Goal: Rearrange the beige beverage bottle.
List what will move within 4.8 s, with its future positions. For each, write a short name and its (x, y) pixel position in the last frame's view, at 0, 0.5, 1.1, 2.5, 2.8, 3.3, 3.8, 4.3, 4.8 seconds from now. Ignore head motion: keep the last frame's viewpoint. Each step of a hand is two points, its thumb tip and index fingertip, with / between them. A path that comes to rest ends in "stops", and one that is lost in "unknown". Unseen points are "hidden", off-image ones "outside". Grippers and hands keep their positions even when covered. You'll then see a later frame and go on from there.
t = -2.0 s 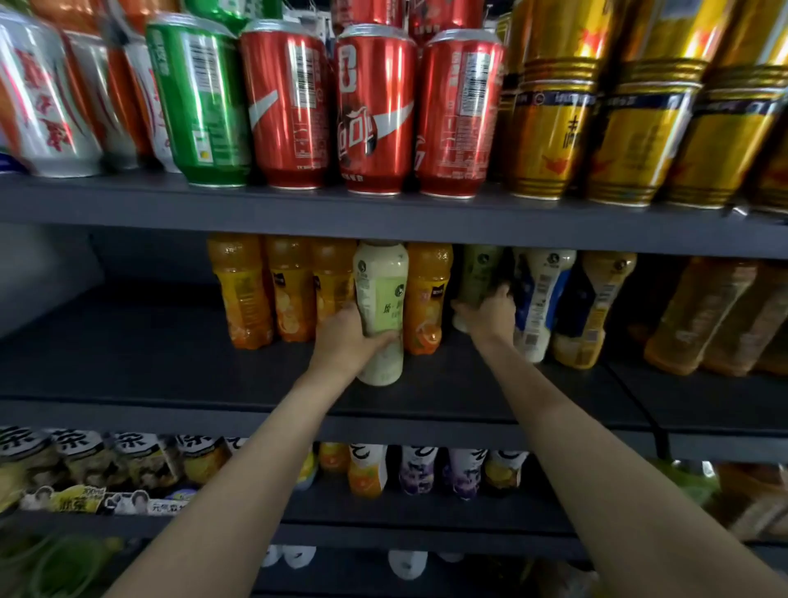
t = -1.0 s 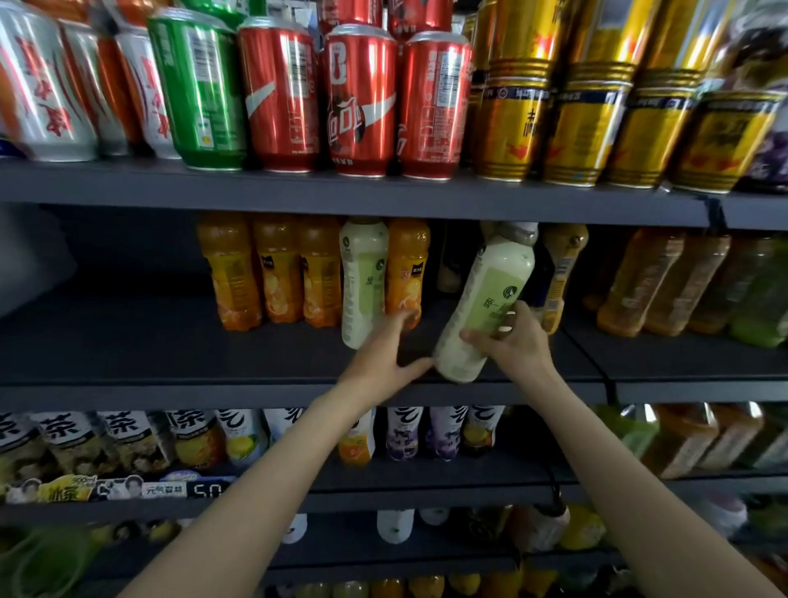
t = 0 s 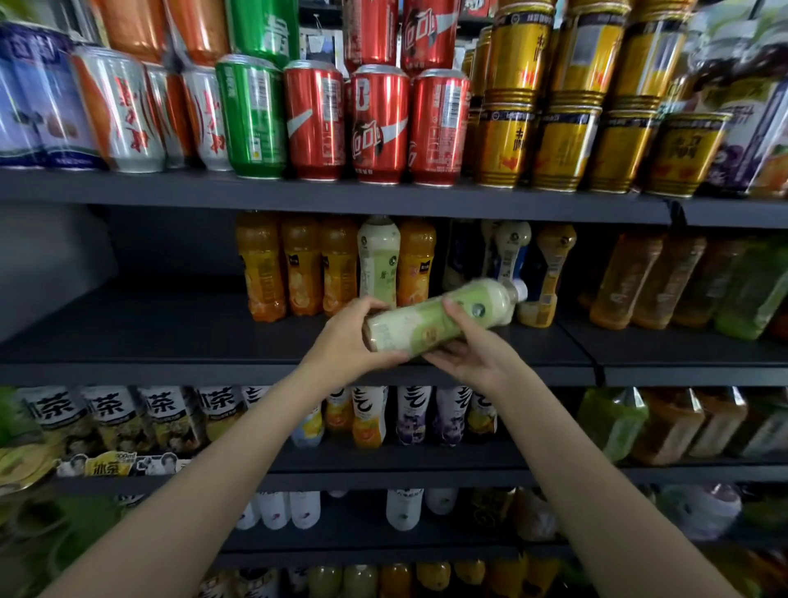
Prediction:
pale green-label milk tea bottle: (443, 317) (451, 313) (366, 303) (338, 276) stops
beige bottle with blue label: (463, 255) (463, 255) (463, 255) (454, 248) (453, 264) (468, 277) (453, 294) (443, 302) (455, 313)
left hand: (410, 351)/(392, 305) (402, 357)/(392, 305) (385, 347)/(363, 300) (358, 299)/(329, 280) (360, 298)/(332, 279) (345, 318)/(325, 295) (439, 358)/(424, 327) (401, 337)/(410, 335) (411, 364)/(400, 303)
right hand: (436, 304)/(439, 317) (445, 305)/(445, 305) (364, 341)/(374, 289) (452, 283)/(456, 281) (442, 297)/(456, 290) (443, 300)/(475, 287) (437, 306)/(450, 293) (444, 298)/(450, 287) (439, 306)/(453, 309)

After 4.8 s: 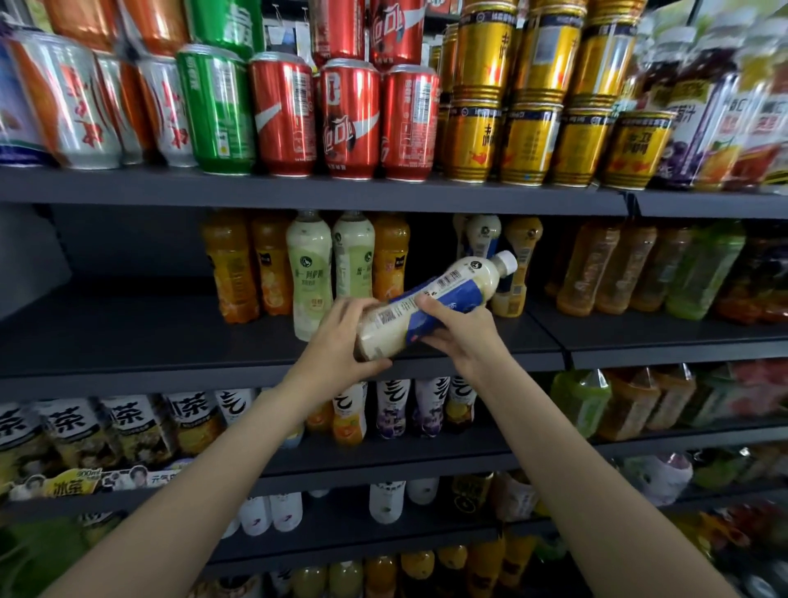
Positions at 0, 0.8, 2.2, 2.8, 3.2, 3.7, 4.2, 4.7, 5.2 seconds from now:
pale green-label milk tea bottle: (353, 261) (353, 261) (353, 261) (353, 261) (356, 271) (429, 272) (436, 261) (430, 254) (423, 248)
pale green-label milk tea bottle: (310, 275) (312, 276) (311, 276) (312, 277) (312, 276) (356, 282) (404, 276) (440, 266) (451, 265)
beige bottle with blue label: (433, 306) (437, 276) (477, 268) (484, 268) stops
left hand: (392, 358)/(379, 298) (325, 299)/(292, 277) (325, 301)/(292, 278) (326, 302)/(289, 280) (325, 302)/(291, 281) (363, 307)/(342, 277) (410, 299)/(390, 271) (450, 293)/(421, 265) (451, 300)/(424, 267)
right hand: (417, 299)/(430, 302) (421, 294)/(444, 271) (465, 283)/(486, 274) (475, 279)/(500, 269) (356, 288)/(377, 265) (414, 288)/(438, 274) (437, 280)/(452, 262) (477, 285)/(502, 258) (478, 289)/(502, 263)

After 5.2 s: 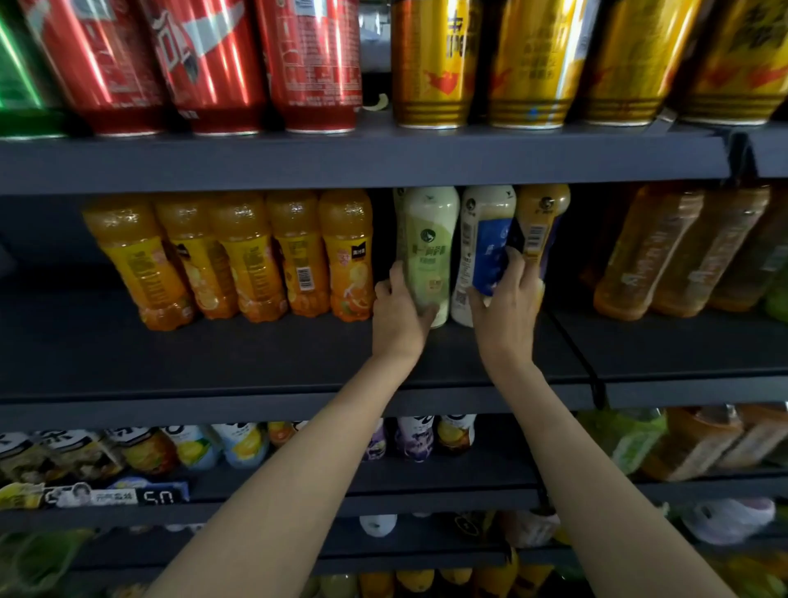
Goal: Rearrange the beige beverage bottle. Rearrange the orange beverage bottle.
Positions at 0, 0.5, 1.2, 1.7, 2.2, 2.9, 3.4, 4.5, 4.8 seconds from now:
pale green-label milk tea bottle: (430, 254) (376, 257) stops
orange juice bottle: (348, 255) (347, 255) (209, 331) (114, 346) (145, 369) (131, 354) (120, 320) (196, 277) (180, 276)
orange juice bottle: hidden hidden (143, 241) (143, 241) (143, 241) (143, 241) (143, 241) (342, 246) (335, 282)
left hand: (434, 302)/(399, 255) (291, 317)/(270, 280) (225, 411)/(219, 337) (112, 387)/(94, 319) (136, 394)/(157, 352) (201, 428)/(207, 339) (220, 369)/(203, 300) (251, 316)/(222, 269) (241, 313)/(201, 275)
right hand: (472, 287)/(508, 249) (329, 282)/(370, 255) (204, 323)/(250, 318) (186, 295)/(240, 308) (224, 321)/(245, 319) (164, 378)/(193, 305) (153, 358)/(176, 276) (334, 270)/(368, 257) (320, 321)/(369, 298)

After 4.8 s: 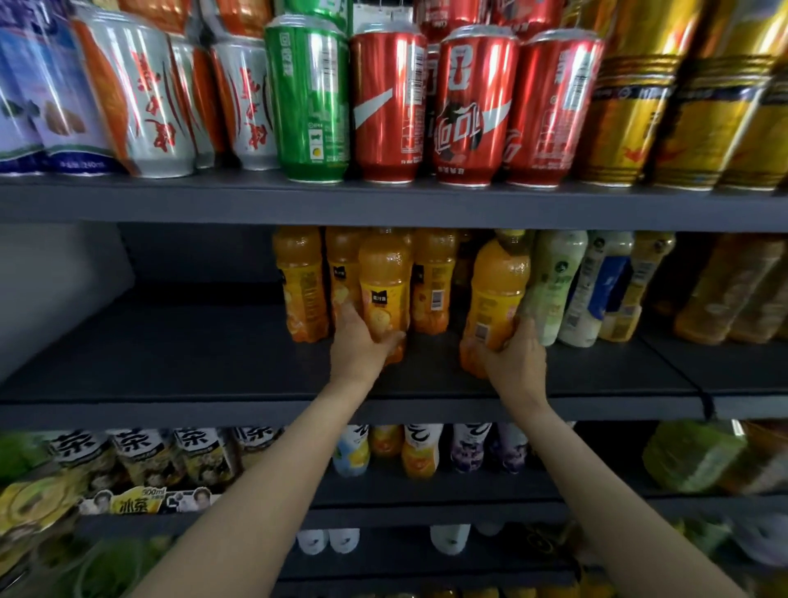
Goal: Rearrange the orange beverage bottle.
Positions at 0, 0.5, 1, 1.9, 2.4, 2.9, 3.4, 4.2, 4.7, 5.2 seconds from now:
orange juice bottle: (384, 293) (366, 302) (366, 302) (366, 302) (366, 302) (379, 297) (367, 293) (365, 293) (358, 293) (358, 293)
orange juice bottle: (495, 303) (489, 331) (471, 354) (439, 347) (455, 334) (428, 303) (413, 291) stops
orange juice bottle: hidden hidden hidden hidden hidden hidden (461, 261) (477, 283) (489, 316) (483, 348)
left hand: (403, 328)/(362, 294) (436, 365)/(442, 367) (425, 395)/(401, 353) (400, 384)/(383, 332) (393, 380)/(380, 341) (387, 305)/(358, 270) (385, 293)/(348, 266) (386, 293)/(348, 266) (435, 346)/(419, 316) (447, 388)/(422, 321)
right hand: (469, 337)/(508, 319) (462, 362)/(470, 327) (472, 316)/(497, 312) (459, 321)/(506, 281) (447, 331)/(508, 257) (417, 298)/(450, 240) (472, 280)/(491, 271) (460, 312)/(486, 300) (459, 329)/(495, 302) (483, 324)/(489, 331)

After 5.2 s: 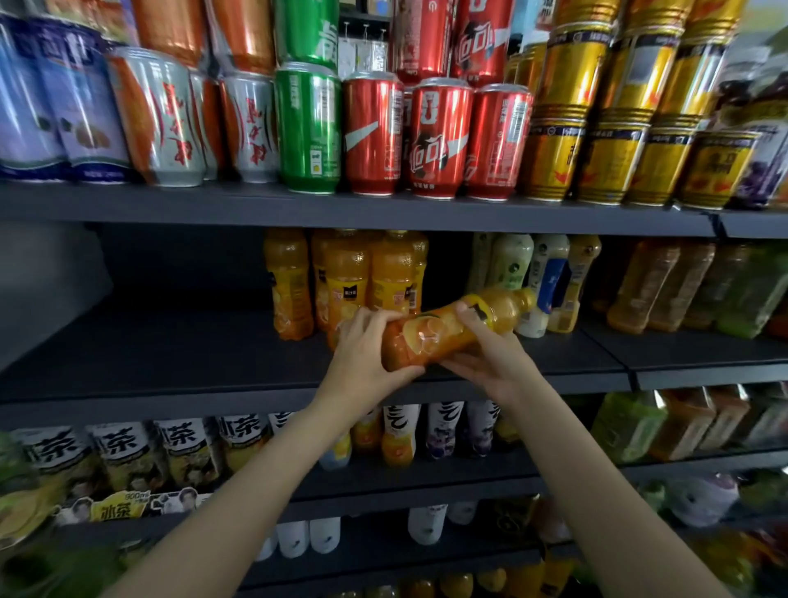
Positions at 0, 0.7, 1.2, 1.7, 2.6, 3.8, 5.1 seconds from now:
orange juice bottle: (346, 284) (346, 284) (346, 284) (348, 287) (349, 292) (349, 290) (456, 282)
orange juice bottle: (393, 276) (393, 276) (393, 276) (393, 276) (393, 276) (443, 272) hidden
orange juice bottle: (453, 329) (445, 324) (435, 322) (470, 310) (442, 275) hidden hidden
left hand: (426, 362)/(403, 309) (420, 381)/(402, 326) (419, 372)/(395, 326) (368, 331)/(343, 296) (360, 316)/(333, 294) (360, 316)/(332, 292) (425, 299)/(395, 284)
right hand: (453, 310)/(458, 317) (444, 310)/(462, 301) (420, 327)/(448, 297) (449, 325)/(485, 281) (439, 289)/(449, 279) (432, 291)/(451, 286) (440, 318)/(463, 298)

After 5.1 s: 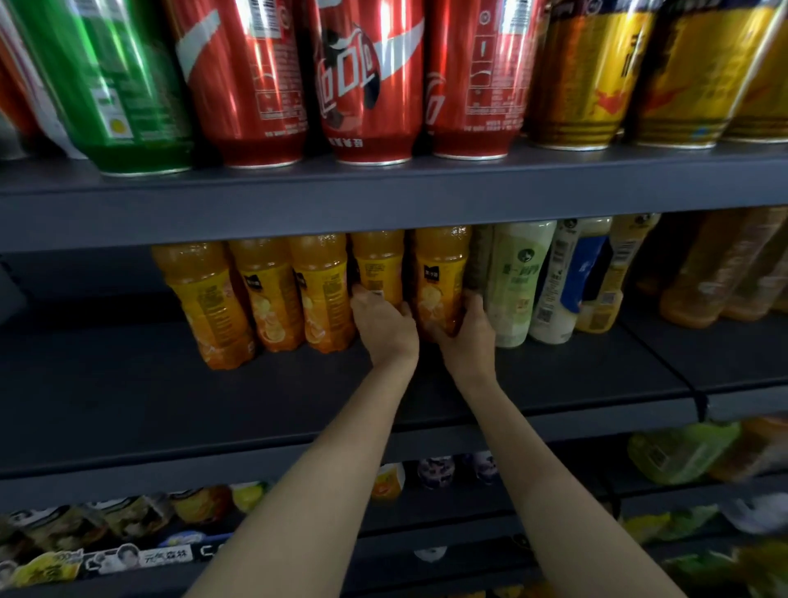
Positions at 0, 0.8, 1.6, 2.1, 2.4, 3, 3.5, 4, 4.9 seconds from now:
orange juice bottle: (440, 280) (399, 295) stops
orange juice bottle: (379, 276) (333, 356) (332, 444) (334, 441) (303, 433) (226, 346) (256, 319) (256, 318) (221, 323)
orange juice bottle: hidden hidden (281, 317) (281, 317) (281, 317) (281, 317) (342, 271) (341, 288) (224, 554)
left hand: (403, 299)/(362, 279) (375, 389)/(332, 337) (333, 446)/(313, 368) (306, 457)/(286, 374) (334, 454)/(317, 358) (280, 381)/(252, 325) (295, 350)/(253, 298) (293, 349)/(252, 303) (317, 459)/(285, 385)
right hand: (426, 322)/(457, 292) (320, 363)/(368, 305) (386, 361)/(414, 349) (375, 366)/(404, 347) (319, 432)/(348, 344) (342, 374)/(364, 324) (354, 271)/(382, 249) (359, 297)/(390, 278) (348, 358)/(376, 350)

